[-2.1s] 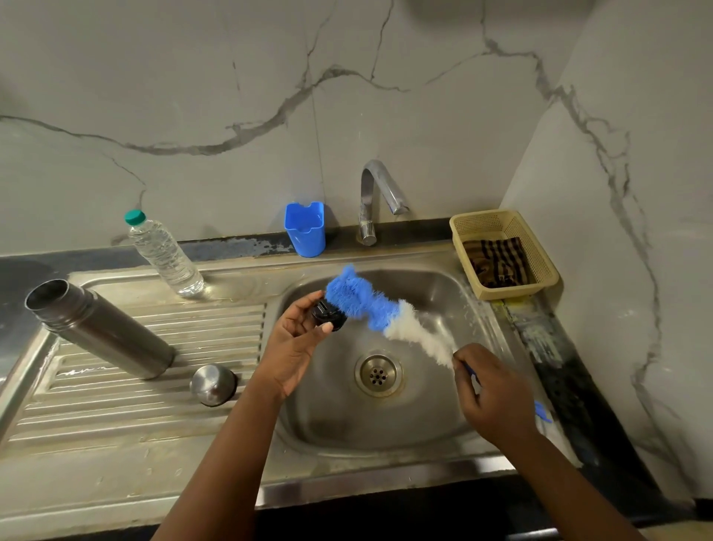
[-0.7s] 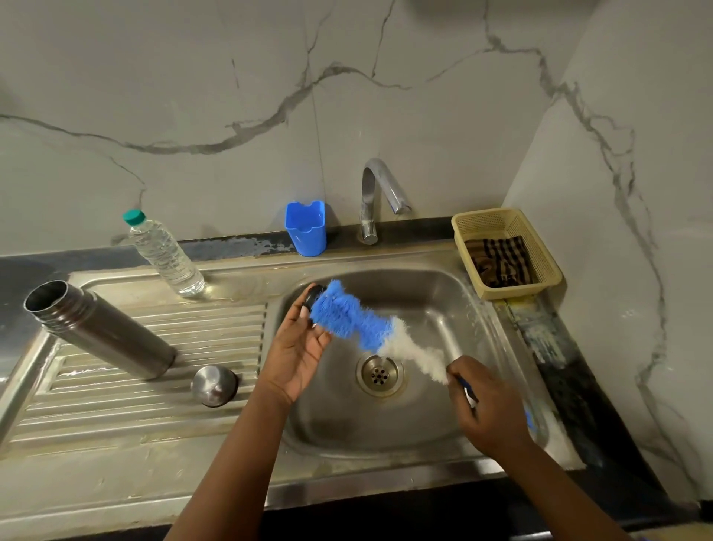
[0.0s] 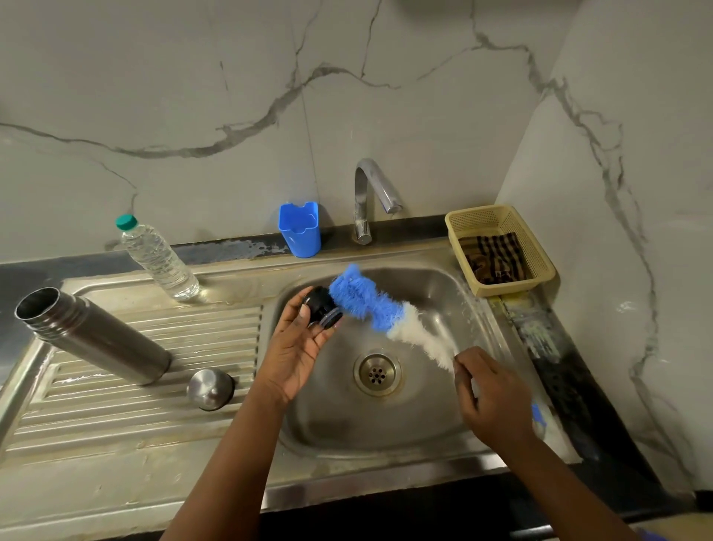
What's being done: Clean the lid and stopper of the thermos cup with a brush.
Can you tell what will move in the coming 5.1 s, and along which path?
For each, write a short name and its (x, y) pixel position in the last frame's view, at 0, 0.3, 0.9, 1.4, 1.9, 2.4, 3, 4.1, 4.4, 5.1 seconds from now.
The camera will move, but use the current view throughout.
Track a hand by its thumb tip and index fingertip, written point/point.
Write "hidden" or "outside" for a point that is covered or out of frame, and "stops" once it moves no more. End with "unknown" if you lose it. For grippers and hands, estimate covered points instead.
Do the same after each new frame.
blue and white bottle brush: (423, 338) (424, 347) (425, 355) (429, 354) (429, 355) (432, 351) (437, 344) (404, 346) stops
black thermos stopper: (322, 307) (320, 315) (321, 303) (330, 313) (335, 330) (336, 334) (331, 337) (218, 327) (217, 328) (218, 333)
left hand: (308, 309)/(316, 291) (314, 308)/(316, 300) (299, 302)/(331, 294) (312, 308)/(334, 303) (338, 320)/(326, 297) (348, 353)/(325, 301) (348, 353)/(327, 317) (235, 328)/(201, 312) (234, 330)/(201, 313) (232, 336)/(199, 315)
right hand: (462, 365)/(459, 373) (464, 370)/(459, 376) (461, 389)/(458, 391) (462, 387)/(460, 393) (469, 379)/(467, 386) (474, 375)/(469, 381) (473, 373)/(471, 374) (439, 369)/(441, 374) stops

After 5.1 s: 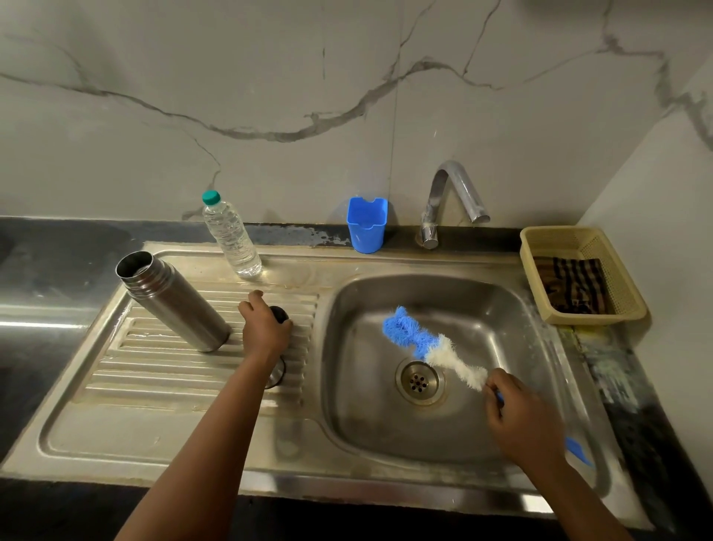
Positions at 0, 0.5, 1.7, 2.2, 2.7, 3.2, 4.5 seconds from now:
blue and white bottle brush: (459, 364) (459, 363) (397, 216) (450, 295) (470, 353) (464, 366) (477, 382)
steel thermos lid: (275, 373) (275, 373) (293, 344) (321, 334) (363, 334) (379, 328) (392, 300)
left hand: (290, 321)/(261, 295) (294, 327)/(254, 300) (294, 328)/(297, 327) (311, 324)/(317, 330) (348, 333)/(360, 333) (361, 326)/(377, 328) (378, 318)/(397, 312)
right hand: (492, 393)/(495, 400) (493, 394)/(498, 400) (421, 224)/(417, 216) (481, 318)/(480, 313) (499, 388)/(501, 393) (500, 405)/(494, 410) (515, 412)/(513, 421)

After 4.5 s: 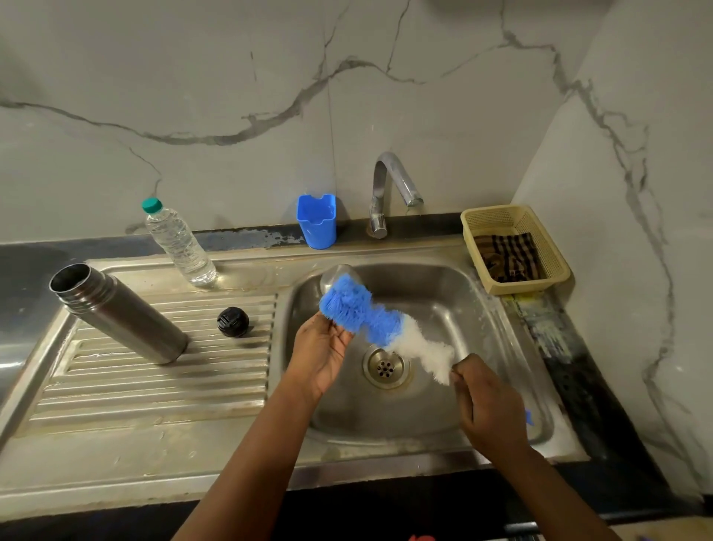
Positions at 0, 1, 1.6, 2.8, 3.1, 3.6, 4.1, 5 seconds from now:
blue and white bottle brush: (427, 351) (434, 364) (434, 358) (411, 372) (410, 353) (411, 379) (415, 357) (393, 363)
steel thermos lid: (338, 283) (345, 308) (347, 333) (345, 341) (343, 354) (344, 341) (339, 352) (325, 335)
left hand: (331, 305)/(349, 298) (327, 316)/(338, 323) (330, 317)/(346, 324) (344, 356)/(350, 326) (343, 379)/(351, 336) (345, 362)/(351, 324) (342, 377)/(348, 336) (328, 354)/(331, 320)
right hand: (461, 373)/(460, 381) (471, 391)/(468, 394) (468, 392)/(465, 393) (444, 392)/(456, 396) (468, 346)/(458, 357) (441, 400)/(451, 406) (465, 364)/(452, 369) (421, 378)/(432, 382)

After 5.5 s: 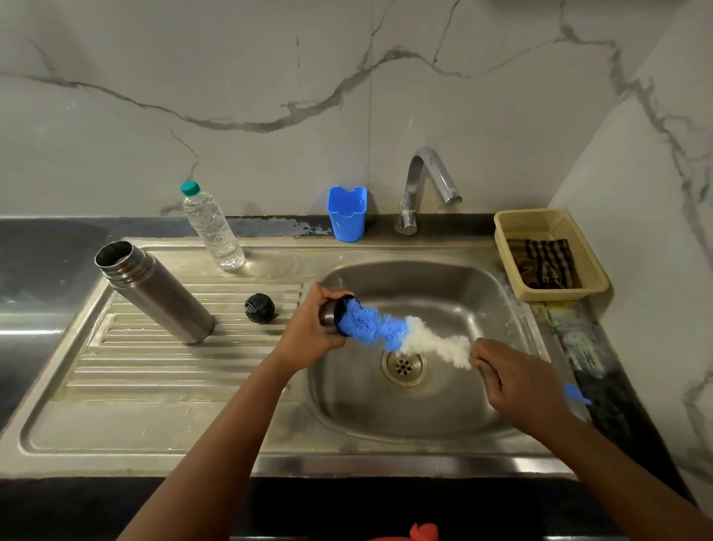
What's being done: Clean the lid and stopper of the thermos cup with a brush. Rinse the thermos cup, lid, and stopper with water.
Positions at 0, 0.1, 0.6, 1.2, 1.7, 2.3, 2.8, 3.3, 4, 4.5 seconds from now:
blue and white bottle brush: (440, 345) (435, 350) (414, 364) (423, 368) (438, 269) (363, 167) (360, 187) (369, 177) stops
steel thermos lid: (334, 315) (332, 310) (330, 312) (343, 321) (342, 333) (324, 331) (311, 331) (259, 351) (253, 360) (253, 360)
left hand: (345, 341)/(341, 299) (346, 337)/(335, 297) (355, 337)/(333, 300) (347, 344)/(347, 307) (356, 355)/(338, 321) (340, 349)/(320, 320) (327, 347)/(305, 322) (266, 369)/(251, 337) (209, 337)/(160, 326) (174, 298)/(131, 279)
right hand: (478, 362)/(480, 370) (474, 370)/(473, 377) (439, 396)/(451, 407) (455, 391)/(466, 400) (475, 283)/(470, 280) (384, 142)/(378, 136) (375, 165)/(373, 162) (350, 199)/(340, 194) (232, 306)/(224, 286) (180, 302)/(159, 256)

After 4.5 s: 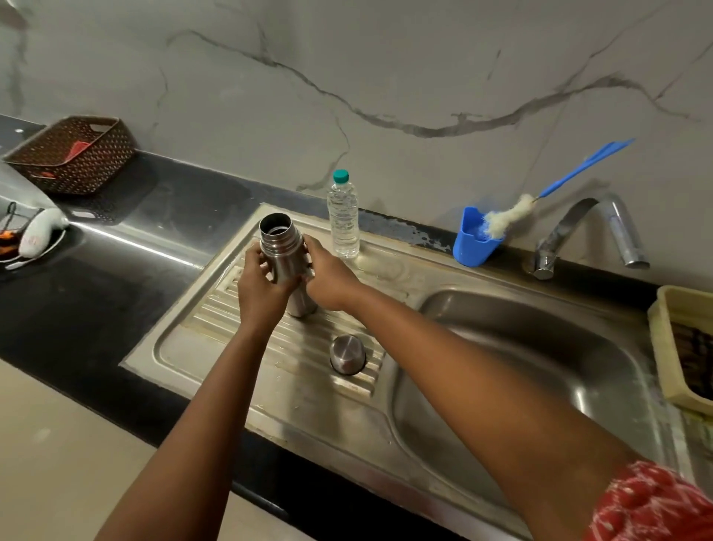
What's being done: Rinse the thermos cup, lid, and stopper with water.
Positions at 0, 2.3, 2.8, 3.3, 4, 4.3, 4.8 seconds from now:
steel thermos body: (289, 268) (521, 343) (544, 342) (561, 350) (578, 336) (577, 341) (537, 325)
chrome faucet handle: (541, 268) (536, 267) (554, 264) (563, 263) stops
left hand: (303, 275)/(274, 247) (536, 353)/(516, 312) (566, 352)/(548, 316) (572, 332)/(559, 320) (613, 313)/(585, 290) (609, 305)/(578, 282) (513, 314)/(508, 336)
right hand: (309, 281)/(302, 233) (533, 260)/(528, 269) (558, 262)/(554, 269) (572, 309)/(568, 299) (615, 367)/(575, 368) (615, 381)/(597, 376) (553, 304)/(574, 283)

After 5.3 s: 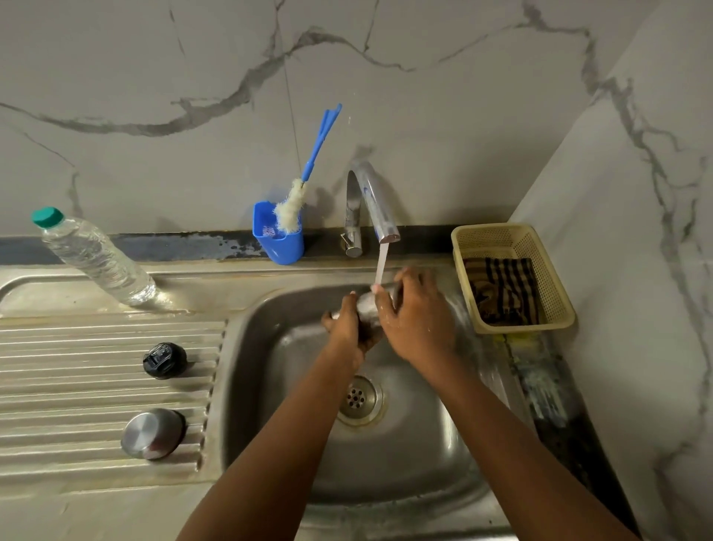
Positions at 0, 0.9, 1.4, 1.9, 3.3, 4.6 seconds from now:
steel thermos body: (371, 309) (393, 333) (377, 313) (353, 292) (399, 348) (355, 347)
left hand: (356, 294)/(342, 307) (410, 304)/(401, 282) (393, 324)/(391, 275) (353, 269)/(319, 247) (399, 288)/(386, 297) (333, 283)/(343, 289)
right hand: (377, 286)/(399, 271) (376, 359)/(397, 320) (356, 344)/(375, 299) (353, 330)/(375, 299) (416, 393)/(417, 343) (359, 316)/(380, 287)

